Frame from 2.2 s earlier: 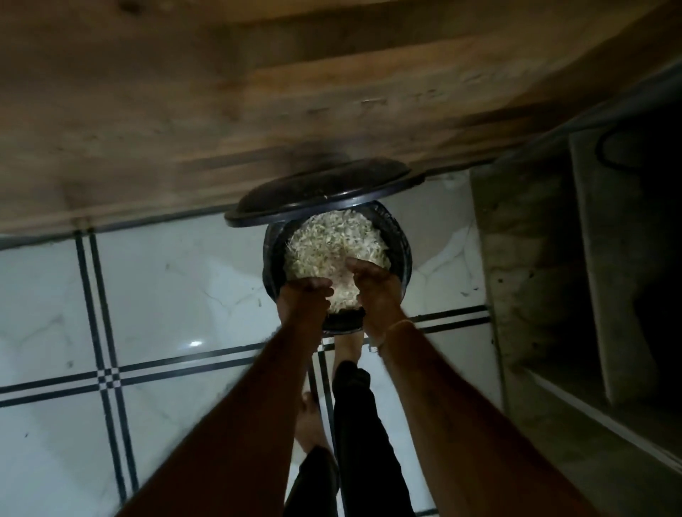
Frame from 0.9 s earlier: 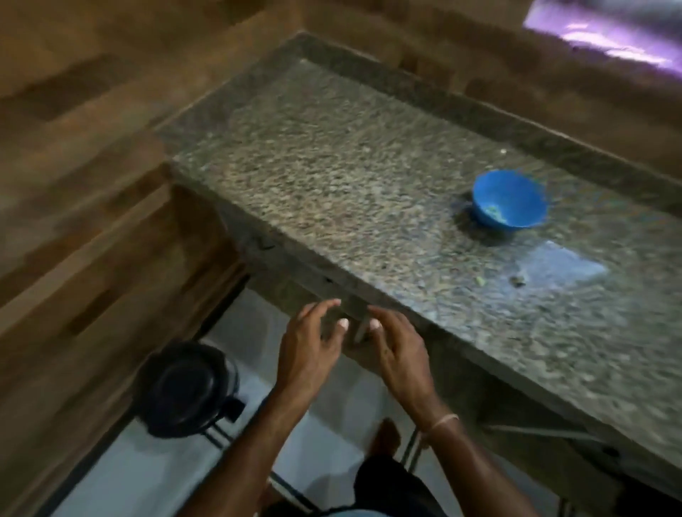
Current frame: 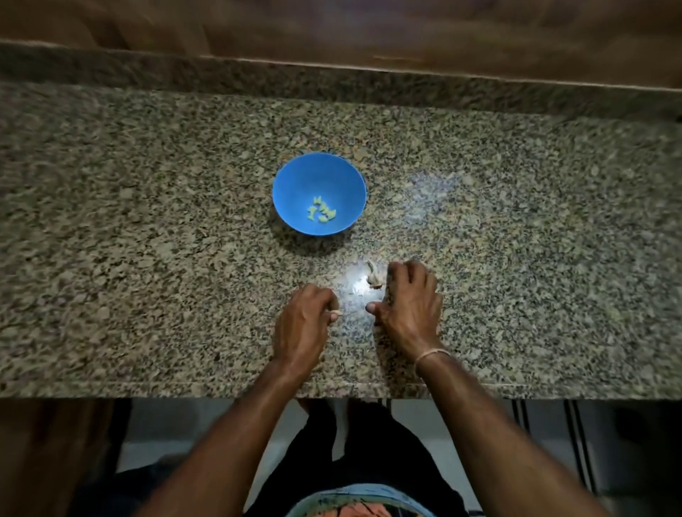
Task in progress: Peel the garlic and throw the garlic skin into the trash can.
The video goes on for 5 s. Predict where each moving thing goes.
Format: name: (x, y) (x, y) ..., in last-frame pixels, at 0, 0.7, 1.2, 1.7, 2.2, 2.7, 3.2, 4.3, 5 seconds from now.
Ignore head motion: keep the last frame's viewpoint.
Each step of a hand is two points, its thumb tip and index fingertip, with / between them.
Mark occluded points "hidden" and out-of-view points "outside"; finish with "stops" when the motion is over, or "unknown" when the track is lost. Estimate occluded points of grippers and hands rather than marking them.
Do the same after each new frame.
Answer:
partial garlic bulb: (374, 278) (374, 278) (381, 276) (400, 278) (397, 288) (392, 295) (386, 301) (369, 281) (363, 277)
small garlic clove: hidden hidden hidden hidden hidden hidden hidden (399, 292) (382, 309)
left hand: (328, 315)/(333, 312) (339, 227)/(336, 218) (383, 276)/(387, 262) (403, 287)/(396, 268) (400, 289)/(396, 276) (395, 292)/(395, 289) (393, 296)/(387, 297) (373, 277)/(372, 276) (367, 320)/(354, 306)
right hand: (366, 306)/(390, 270) (365, 298)/(393, 274) (410, 279)/(405, 255) (408, 280)/(408, 267) (403, 290)/(407, 282) (392, 294)/(400, 295) (388, 301)/(394, 301) (398, 294)/(402, 294) (386, 308)/(386, 311)

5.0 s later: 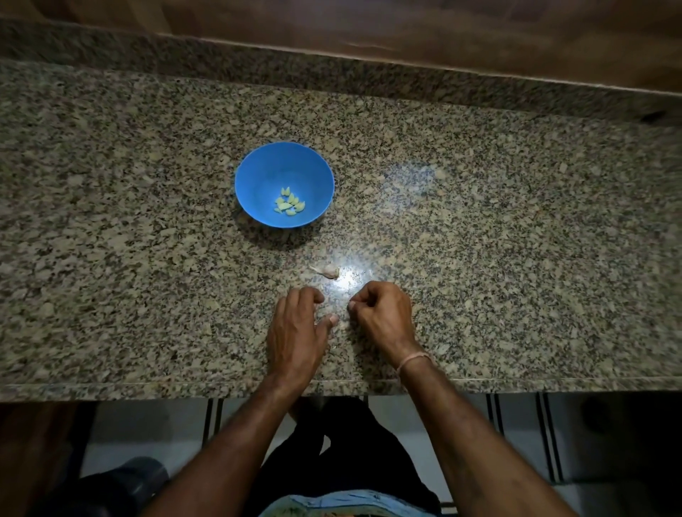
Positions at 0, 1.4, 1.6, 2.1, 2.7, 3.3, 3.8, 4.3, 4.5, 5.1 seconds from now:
small garlic clove: (351, 305) (338, 307) (342, 313) (345, 313) (344, 312) (344, 312) (348, 309) (340, 313) (338, 312) (346, 310)
left hand: (334, 316)/(321, 302) (334, 299)/(337, 312) (336, 301)/(332, 309) (338, 301)/(336, 314) (339, 300)/(339, 311) (336, 300)/(331, 318) (343, 302)/(342, 308) (335, 305)/(336, 313) (331, 301)/(334, 311) (341, 307)/(340, 304)
right hand: (354, 304)/(354, 306) (346, 305)/(348, 317) (347, 312)/(344, 321) (349, 309)/(350, 323) (350, 309)/(351, 322) (347, 312)/(348, 324) (351, 303)/(349, 316) (343, 313)/(344, 315) (344, 312)/(343, 313) (348, 311)/(349, 307)

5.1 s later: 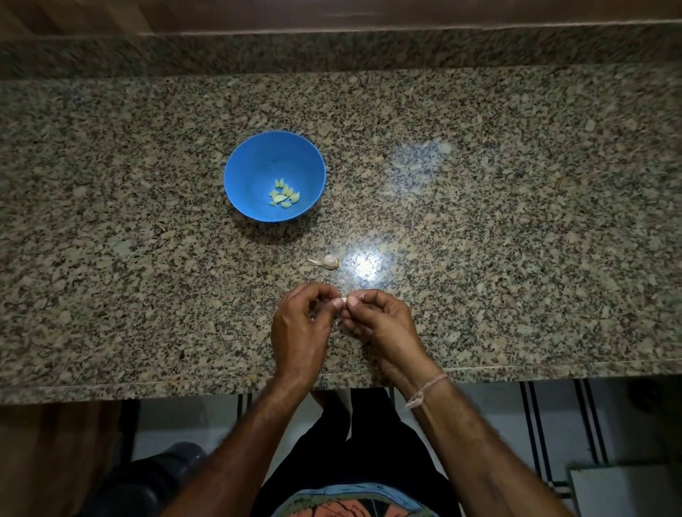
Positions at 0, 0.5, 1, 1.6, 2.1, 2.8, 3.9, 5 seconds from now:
small garlic clove: (344, 302) (346, 306) (342, 303) (341, 299) (340, 299) (346, 297) (343, 292) (297, 278)
left hand: (339, 299)/(337, 297) (339, 302)/(340, 304) (334, 291)/(333, 299) (331, 290)/(339, 308) (329, 282)/(328, 301) (336, 299)/(339, 293) (335, 288)/(339, 295) (287, 290)/(290, 286)
right hand: (347, 303)/(348, 299) (353, 307)/(352, 304) (349, 297)/(352, 307) (347, 292)/(348, 305) (344, 295)/(343, 308) (353, 289)/(346, 302) (344, 293)/(344, 296) (352, 298)/(352, 280)

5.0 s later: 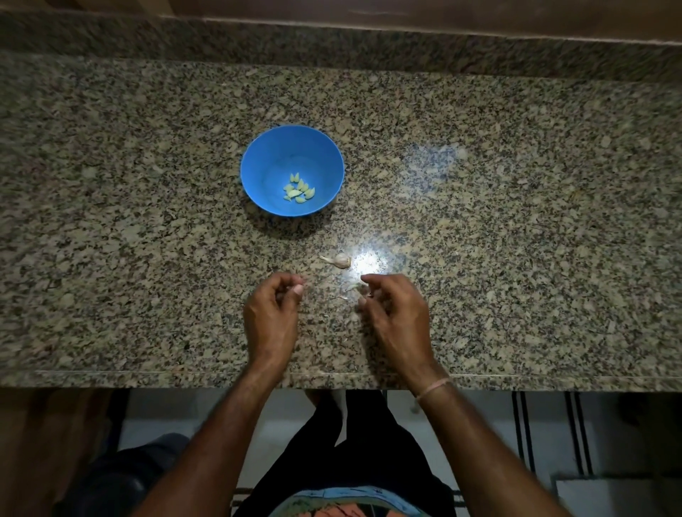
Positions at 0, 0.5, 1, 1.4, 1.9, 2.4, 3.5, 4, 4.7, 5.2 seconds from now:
garlic skin scraps: (360, 291) (346, 288) (354, 289) (360, 290) (373, 286) hidden hidden (201, 443) outside outside
left hand: (298, 287)/(302, 283) (295, 291)/(298, 286) (284, 300)/(285, 298) (298, 303)/(299, 304) (295, 305)/(296, 307) (292, 305)/(293, 304) (298, 315)/(298, 313) (164, 473)/(165, 477) outside outside
right hand: (363, 298)/(365, 280) (345, 285)/(350, 281) (380, 300)/(390, 270) (372, 289)/(366, 275) (377, 281)/(378, 261) (347, 323)/(346, 296) (344, 310)/(339, 318) (209, 446)/(195, 460) outside outside

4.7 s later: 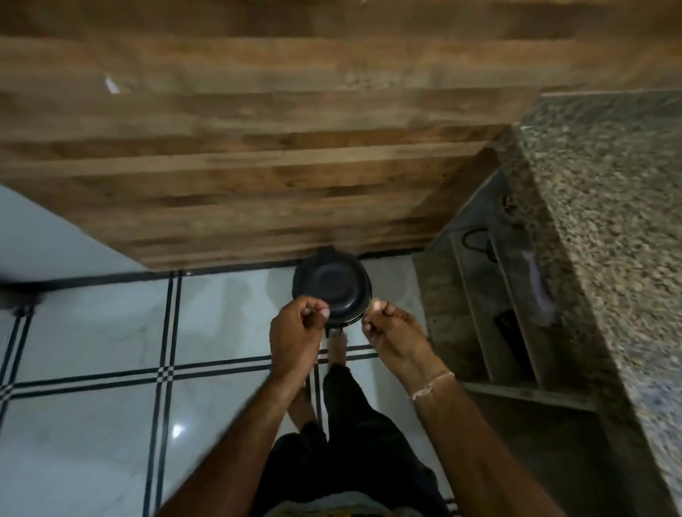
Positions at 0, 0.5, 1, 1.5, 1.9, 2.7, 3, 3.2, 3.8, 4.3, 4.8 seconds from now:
garlic skin scraps: (372, 308) (346, 289) hidden hidden hidden hidden hidden hidden hidden hidden hidden
left hand: (326, 310)/(328, 309) (313, 293)/(315, 291) (323, 291)/(327, 288) (329, 272)/(337, 275) (340, 259)/(348, 260) (535, 379)/(536, 361) outside outside outside outside outside
right hand: (368, 312)/(366, 309) (344, 296)/(344, 289) (337, 281)/(337, 287) (332, 284)/(330, 272) (352, 279)/(348, 280) (572, 406)/(562, 389) outside outside outside outside outside

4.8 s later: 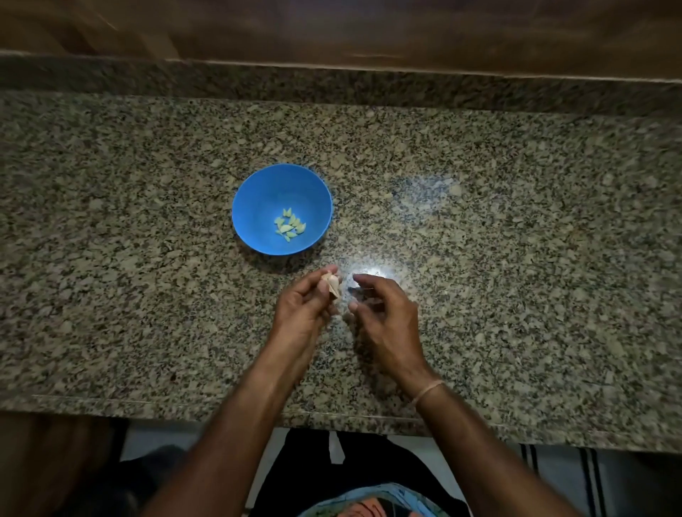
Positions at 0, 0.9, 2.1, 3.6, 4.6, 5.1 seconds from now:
partial garlic bulb: (332, 285) (358, 290) (343, 298) (328, 289) (322, 293) (322, 293)
small garlic clove: hidden hidden hidden (360, 314) (351, 325) (347, 329)
left hand: (332, 283)/(336, 269) (357, 295)/(361, 275) (344, 303)/(343, 292) (336, 289)/(331, 283) (331, 340)/(326, 325) (331, 339)/(326, 326)
right hand: (351, 302)/(356, 276) (367, 290)/(370, 284) (349, 304)/(351, 297) (362, 314)/(360, 317) (363, 323)/(353, 332) (350, 328)/(351, 331)

